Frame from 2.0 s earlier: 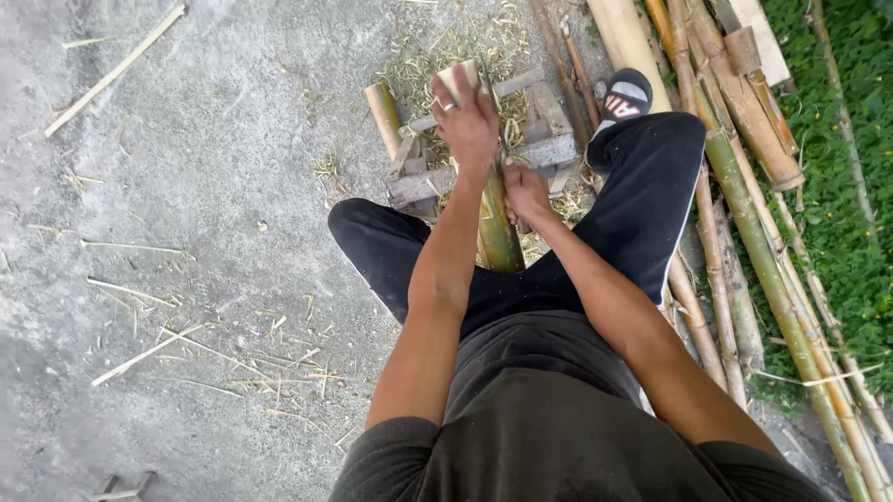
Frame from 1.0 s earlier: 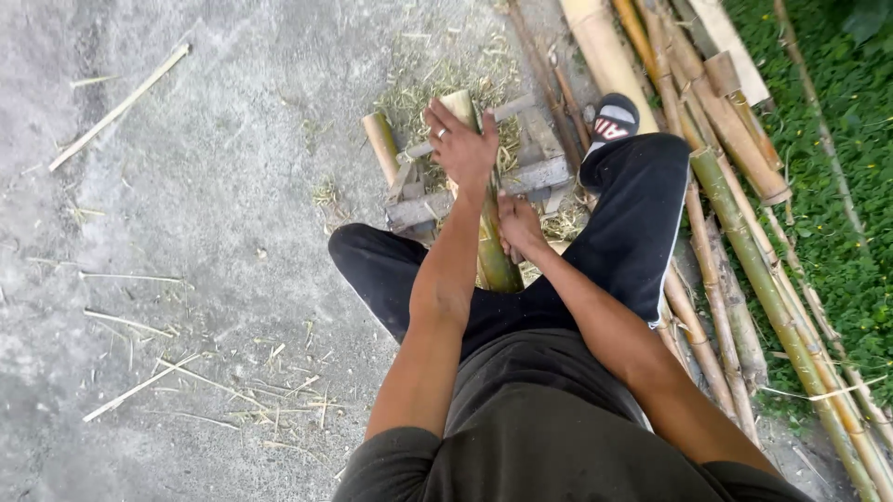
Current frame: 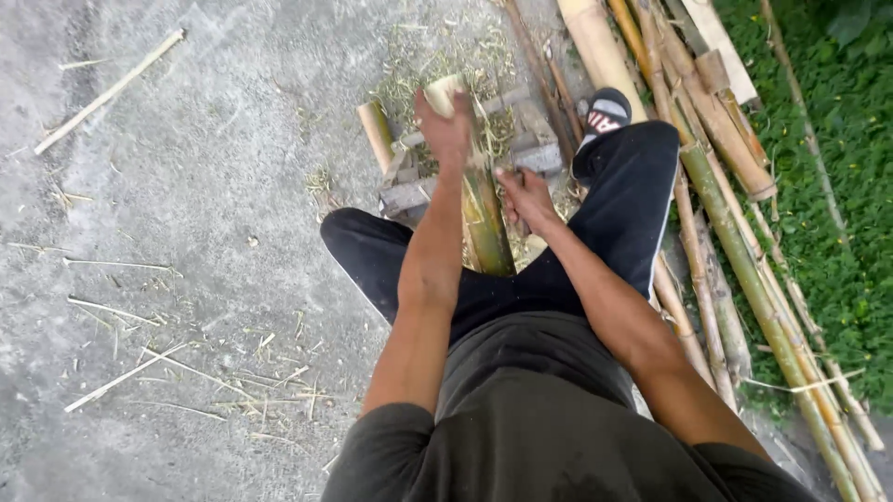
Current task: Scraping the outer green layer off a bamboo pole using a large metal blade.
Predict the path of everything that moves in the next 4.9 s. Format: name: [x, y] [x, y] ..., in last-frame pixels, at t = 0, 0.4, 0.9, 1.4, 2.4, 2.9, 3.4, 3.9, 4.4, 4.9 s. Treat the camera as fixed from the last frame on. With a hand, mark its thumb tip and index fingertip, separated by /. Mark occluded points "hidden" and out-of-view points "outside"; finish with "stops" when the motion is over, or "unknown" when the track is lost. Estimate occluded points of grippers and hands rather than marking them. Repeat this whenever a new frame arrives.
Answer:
partly scraped green bamboo section: [473, 179] [458, 164] [477, 156] [450, 152] [468, 189] [453, 205] [452, 199] [454, 197] [457, 191] [453, 202]
large metal machete: [487, 146] [585, 216] [378, 285] [484, 238] [572, 107] [490, 161] [469, 178] [470, 173] [469, 159] [468, 163]
left hand: [462, 108]/[415, 106] [477, 188]/[440, 158] [494, 194]/[434, 170] [493, 210]/[433, 190] [499, 254]/[473, 223] [466, 195]/[434, 173] [450, 151]/[415, 139] [447, 149]/[415, 135] [450, 132]/[414, 139] [444, 116]/[397, 125]
right hand: [498, 170]/[507, 185] [558, 488]/[502, 361] outside/[389, 500] outside/[451, 389] [604, 164]/[617, 150] [509, 212]/[535, 205] [494, 218]/[513, 213] [492, 210]/[514, 212] [490, 199]/[509, 204] [491, 201]/[510, 205]

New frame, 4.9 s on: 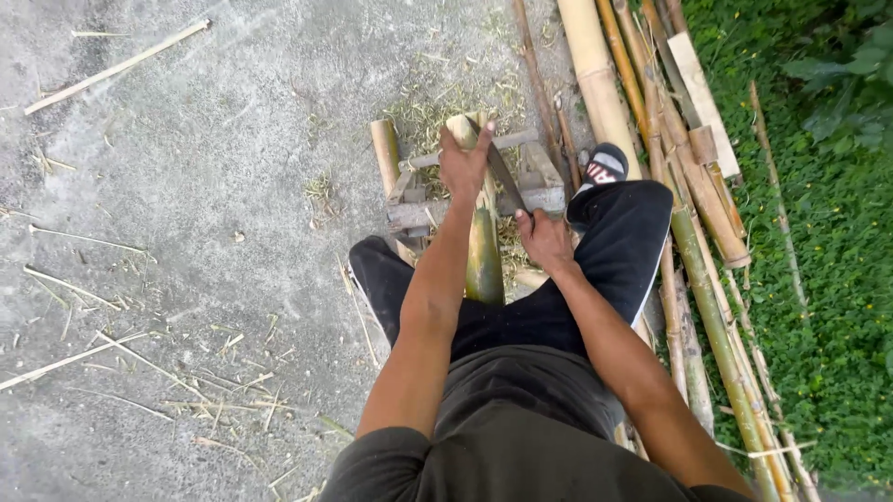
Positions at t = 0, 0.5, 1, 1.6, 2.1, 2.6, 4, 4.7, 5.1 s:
large metal machete: [504, 174] [504, 175] [496, 160] [526, 102] [507, 178] stops
left hand: [494, 126]/[441, 131] [476, 136]/[445, 129] [466, 123]/[441, 137] [450, 127]/[442, 137] [490, 141]/[443, 123] [487, 141]/[446, 127] [484, 138]/[446, 139] [483, 141]/[442, 132] [481, 132]/[442, 137]
right hand: [521, 212]/[534, 221] [520, 214]/[535, 221] [513, 201]/[529, 209] [534, 146]/[546, 160] [526, 217]/[536, 229] [520, 213]/[533, 218] [517, 211]/[527, 222] [523, 222]/[533, 230] [518, 213]/[529, 225]

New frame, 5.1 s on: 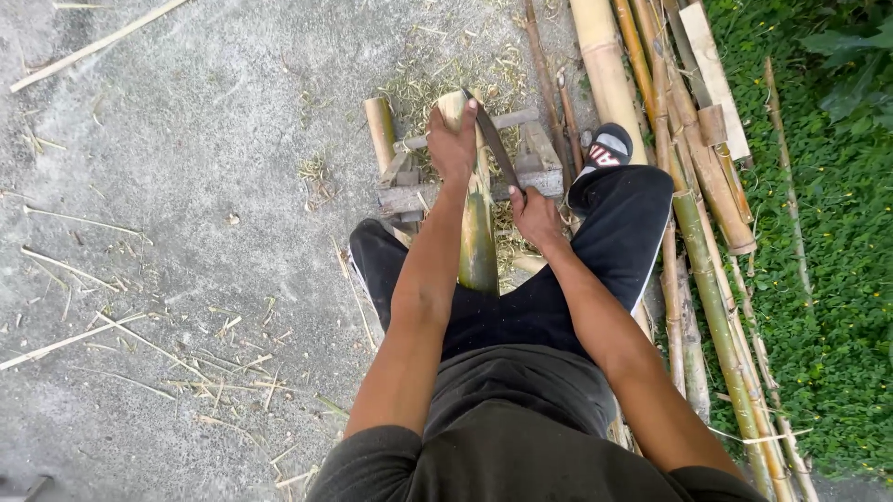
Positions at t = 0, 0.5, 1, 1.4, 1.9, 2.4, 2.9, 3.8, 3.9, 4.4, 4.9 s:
partly scraped green bamboo section: [474, 194] [474, 201] [474, 190] [473, 203] [484, 198] [489, 176] [494, 182] [496, 175] stops
large metal machete: [497, 148] [496, 159] [495, 139] [527, 144] [522, 131] [506, 149] [498, 142] [488, 133] [482, 129] [482, 131] [475, 127]
left hand: [474, 101]/[433, 108] [453, 106]/[428, 118] [473, 100]/[431, 99] [441, 123]/[429, 117] [449, 111]/[435, 113] [483, 115]/[445, 111] [473, 106]/[459, 112] [470, 101]/[452, 116] [464, 96]/[469, 110] [474, 102]/[459, 118] [466, 100]/[471, 118]
right hand: [513, 188]/[525, 201] [514, 194]/[526, 208] [511, 186]/[518, 201] [519, 189]/[536, 180] [546, 179]/[553, 173] [534, 201]/[546, 167] [522, 179]/[537, 160] [522, 164]/[536, 145] [512, 157]/[524, 138] [513, 159]/[533, 145] [508, 157]/[525, 138]

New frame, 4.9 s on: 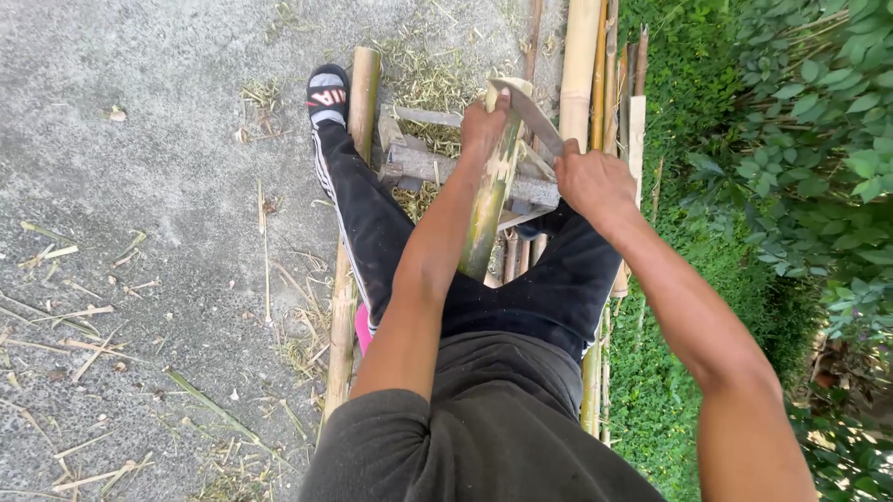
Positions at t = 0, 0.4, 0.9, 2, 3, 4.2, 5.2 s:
partly scraped green bamboo section: [494, 181] [494, 184] [491, 175] [489, 188] [494, 147] stops
large metal machete: [537, 120] [537, 119] [540, 125] [543, 133] [519, 92] [500, 119] [511, 82]
left hand: [508, 92]/[492, 111] [508, 93]/[483, 105] [507, 102]/[474, 111] [511, 98]/[489, 112] [501, 81]/[469, 69] [484, 110]/[450, 106] [500, 62]/[474, 54]
right hand: [560, 162]/[575, 152] [560, 154]/[578, 151] [566, 158]/[583, 156] [562, 171]/[573, 167] [550, 119]/[556, 112] [533, 144]/[540, 135] [533, 113]/[540, 107]

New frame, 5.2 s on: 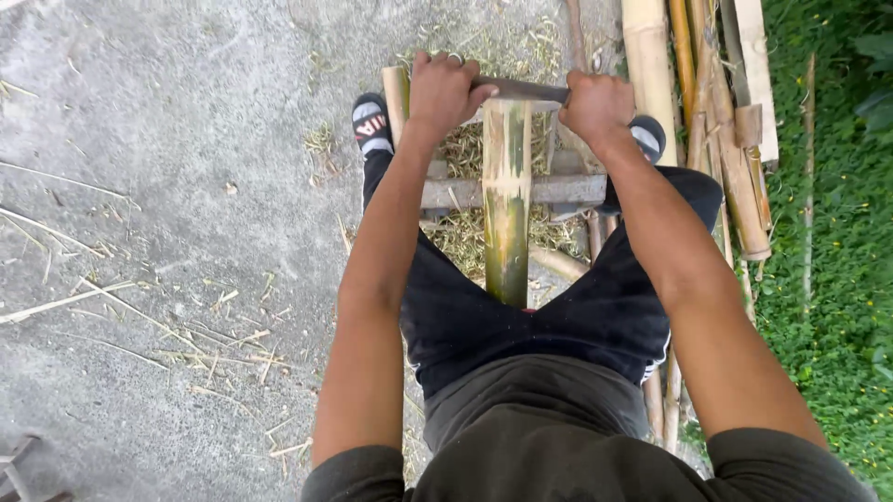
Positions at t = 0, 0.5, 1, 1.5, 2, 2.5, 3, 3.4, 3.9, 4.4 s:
large metal machete: [525, 89] [524, 193] [528, 170] [526, 121] [527, 90] [524, 188] [526, 162] [522, 182] [525, 177] [533, 131]
left hand: [498, 87]/[468, 84] [499, 199]/[479, 194] [503, 174]/[474, 172] [499, 120]/[472, 119] [501, 86]/[472, 83] [501, 190]/[475, 190] [506, 159]/[481, 154] [495, 184]/[475, 186] [500, 179]/[482, 177] [513, 131]/[488, 133]
right hand: [569, 105]/[576, 94] [572, 193]/[573, 187] [573, 173]/[579, 166] [573, 126]/[578, 122] [572, 101]/[576, 96] [560, 199]/[570, 185] [558, 172]/[570, 164] [555, 188]/[563, 179] [551, 189]/[564, 180] [560, 141]/[568, 134]

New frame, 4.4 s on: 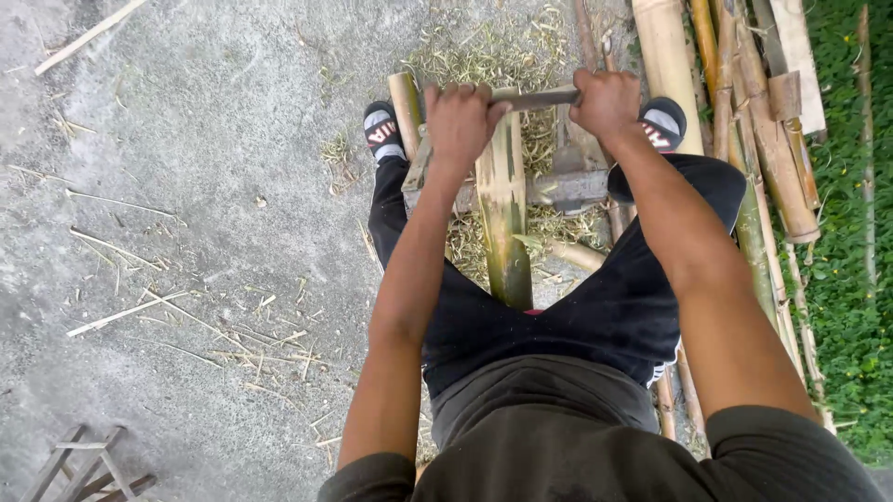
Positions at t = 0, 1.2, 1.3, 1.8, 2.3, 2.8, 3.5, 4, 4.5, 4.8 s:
large metal machete: [537, 98] [530, 164] [529, 125] [525, 102] [518, 160] [523, 108] [517, 173] [527, 113] [527, 137] [523, 150]
left hand: [509, 103]/[483, 107] [504, 175]/[486, 180] [503, 132]/[484, 131] [504, 106]/[484, 111] [497, 173]/[480, 182] [502, 113]/[479, 116] [492, 194]/[478, 200] [506, 123]/[496, 122] [505, 152]/[495, 155] [499, 169]/[486, 174]
right hand: [573, 104]/[581, 95] [561, 158]/[567, 145] [560, 117]/[564, 110] [550, 97]/[554, 100] [551, 146]/[555, 137] [554, 101]/[558, 104] [545, 163]/[547, 158] [550, 119]/[542, 92] [555, 136]/[549, 127] [557, 146]/[552, 136]

